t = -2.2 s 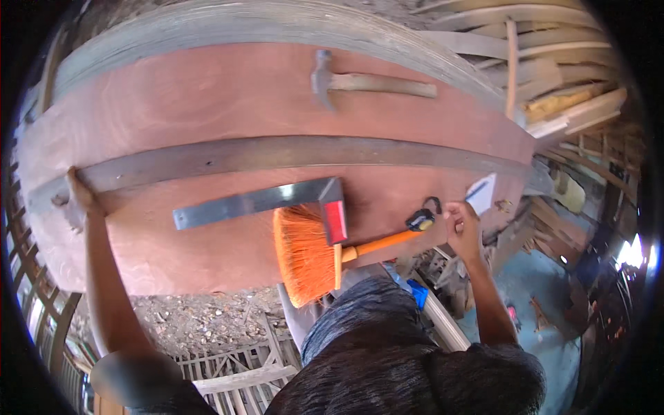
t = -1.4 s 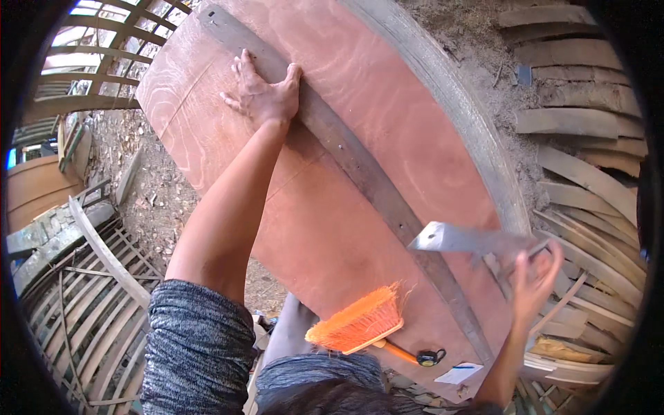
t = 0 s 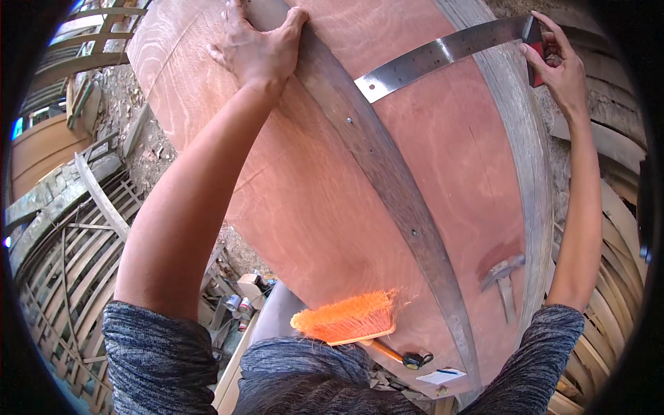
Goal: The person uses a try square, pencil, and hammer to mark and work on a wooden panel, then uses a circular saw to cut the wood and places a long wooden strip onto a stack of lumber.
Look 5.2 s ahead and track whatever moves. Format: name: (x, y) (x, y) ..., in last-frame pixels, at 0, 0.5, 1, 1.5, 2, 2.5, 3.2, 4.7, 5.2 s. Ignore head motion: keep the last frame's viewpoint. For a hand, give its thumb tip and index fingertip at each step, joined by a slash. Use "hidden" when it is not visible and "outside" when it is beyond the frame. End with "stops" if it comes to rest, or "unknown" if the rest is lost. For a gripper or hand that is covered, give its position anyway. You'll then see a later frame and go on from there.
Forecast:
steel try square with red and black handle: (467, 44) (462, 41) (465, 40) (464, 39) (463, 40) (462, 57) outside outside outside
left hand: (302, 12)/outside (300, 13)/outside (299, 11)/outside (297, 12)/outside (297, 13)/outside (298, 18)/(233, 4) (307, 36)/(235, 9) unknown

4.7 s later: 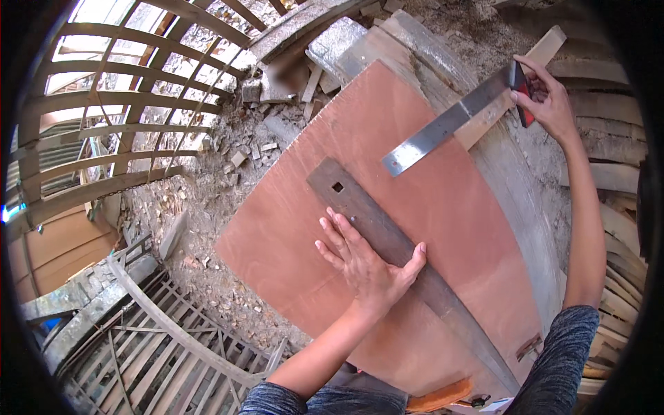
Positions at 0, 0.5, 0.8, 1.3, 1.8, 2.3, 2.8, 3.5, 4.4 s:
steel try square with red and black handle: (465, 110) (441, 119) (434, 119) (432, 116) (432, 117) (433, 113) (434, 108) (501, 115) (414, 355)
right hand: (517, 95)/(514, 58) (496, 98)/(492, 57) (493, 97)/(488, 55) (490, 99)/(488, 55) (490, 100)/(489, 56) (489, 99)/(487, 55) (488, 98)/(486, 56) (549, 133)/(556, 93) (475, 370)/(489, 362)

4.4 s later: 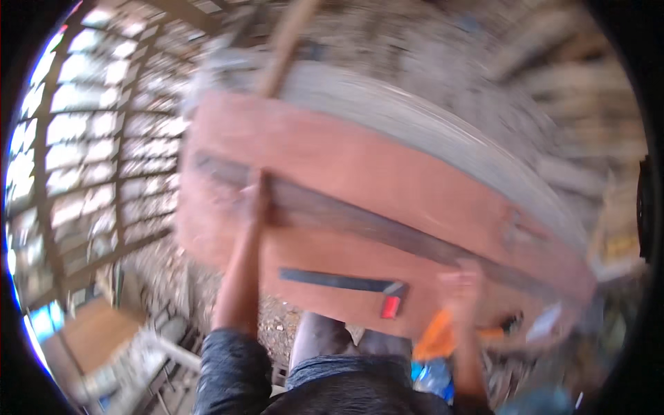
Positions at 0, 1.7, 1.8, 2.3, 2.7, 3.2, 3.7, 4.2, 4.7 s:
claw hammer with wooden handle: (522, 229) (217, 141) (223, 162) (300, 169) (427, 304) (437, 308) stops
left hand: (259, 167)/(209, 180) (267, 167)/(210, 186) (264, 164)/(207, 185) (264, 168)/(207, 184) (265, 165)/(223, 162) (276, 272)/(240, 252) (341, 327)/(331, 305) (435, 381)/(435, 362) (479, 376)/(480, 362)
right hand: (448, 281)/(461, 265) (241, 155)/(240, 142) (240, 161)/(242, 148) (316, 198)/(320, 175) (436, 319)/(444, 305) (408, 349)/(428, 343) (357, 395)/(360, 393) (350, 371)/(346, 367) (412, 394)/(408, 391)

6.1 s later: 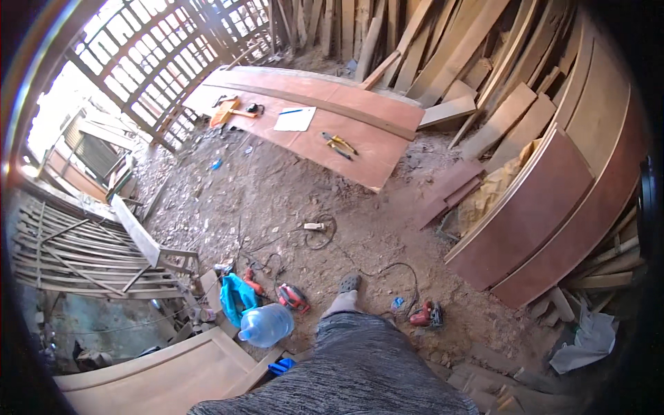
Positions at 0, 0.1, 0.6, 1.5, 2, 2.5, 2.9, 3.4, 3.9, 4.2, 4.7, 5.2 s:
red corded circular saw: (426, 314) (426, 314) (426, 314) (426, 314) (426, 314) (426, 314) (432, 326) (435, 328) (451, 224) (445, 154) (419, 110) (416, 112)
left hand: (304, 351)/(304, 346) (303, 353)/(303, 349) (297, 354)/(298, 350) (348, 325)/(348, 327) (361, 326)/(353, 335) (310, 319)/(306, 312) (273, 316)/(267, 316) (277, 317)/(273, 318) (299, 288)/(304, 294) (286, 262)/(289, 263) (343, 287)/(346, 293) (357, 196)/(352, 205)
right hand: (433, 351)/(432, 352) (433, 346)/(433, 348) (428, 347)/(429, 348) (410, 359)/(411, 358) (402, 350)/(399, 357) (411, 313)/(411, 316) (421, 307)/(422, 310) (433, 307)/(437, 314) (452, 224)/(458, 229) (453, 155)/(461, 158) (427, 113)/(427, 111) (424, 113)/(424, 112)

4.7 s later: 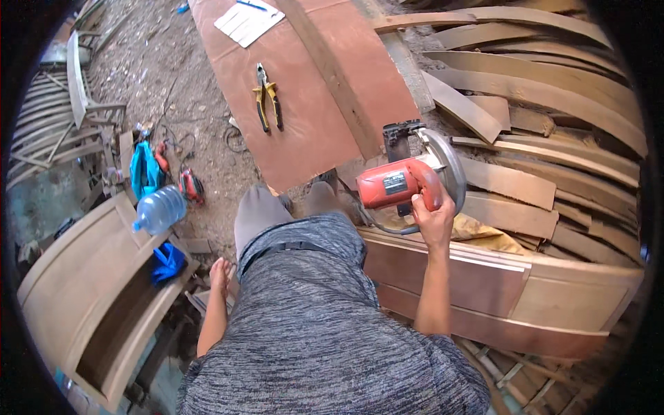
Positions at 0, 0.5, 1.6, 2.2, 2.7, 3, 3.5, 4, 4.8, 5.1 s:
red corded circular saw: (413, 178) (410, 169) stops
left hand: (221, 256)/(223, 256) (262, 196)/(256, 190) (300, 183)/(272, 177) stops
right hand: (417, 196)/(422, 186) (416, 184)/(420, 177) (420, 181)/(421, 158) (424, 185)/(426, 165) (418, 182)/(420, 158) (418, 186)/(420, 162) (422, 183)/(426, 160) (422, 188)/(424, 162) (422, 184)/(419, 156) (426, 186)/(424, 161)

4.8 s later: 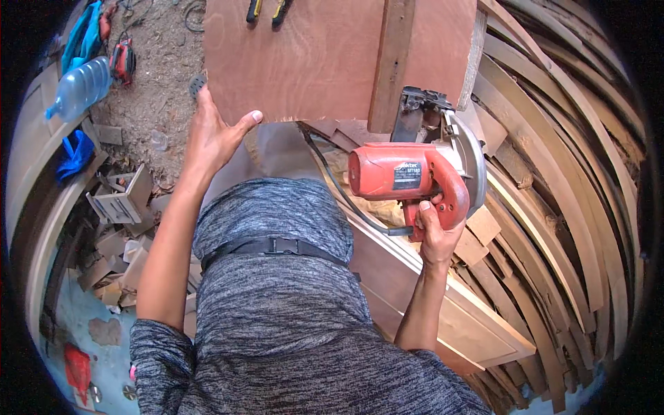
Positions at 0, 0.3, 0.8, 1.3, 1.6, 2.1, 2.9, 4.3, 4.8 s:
red corded circular saw: (419, 169) (420, 168) (419, 170) (420, 168) (421, 167) (425, 157) (431, 145) (437, 98) (444, 69)
left hand: (258, 112)/(217, 80) (260, 112)/(220, 79) (259, 116)/(218, 81) (257, 121)/(216, 84) (260, 126)/(219, 91) (258, 132)/(216, 95) (256, 138)/(215, 102) (325, 161)/(325, 141) (232, 194)/(222, 180)
right hand: (427, 203)/(442, 168) (428, 205)/(441, 175) (427, 205)/(440, 168) (427, 204)/(442, 167) (427, 201)/(442, 165) (424, 193)/(435, 165) (426, 177)/(436, 159) (440, 122)/(449, 124) (451, 92)/(458, 95)

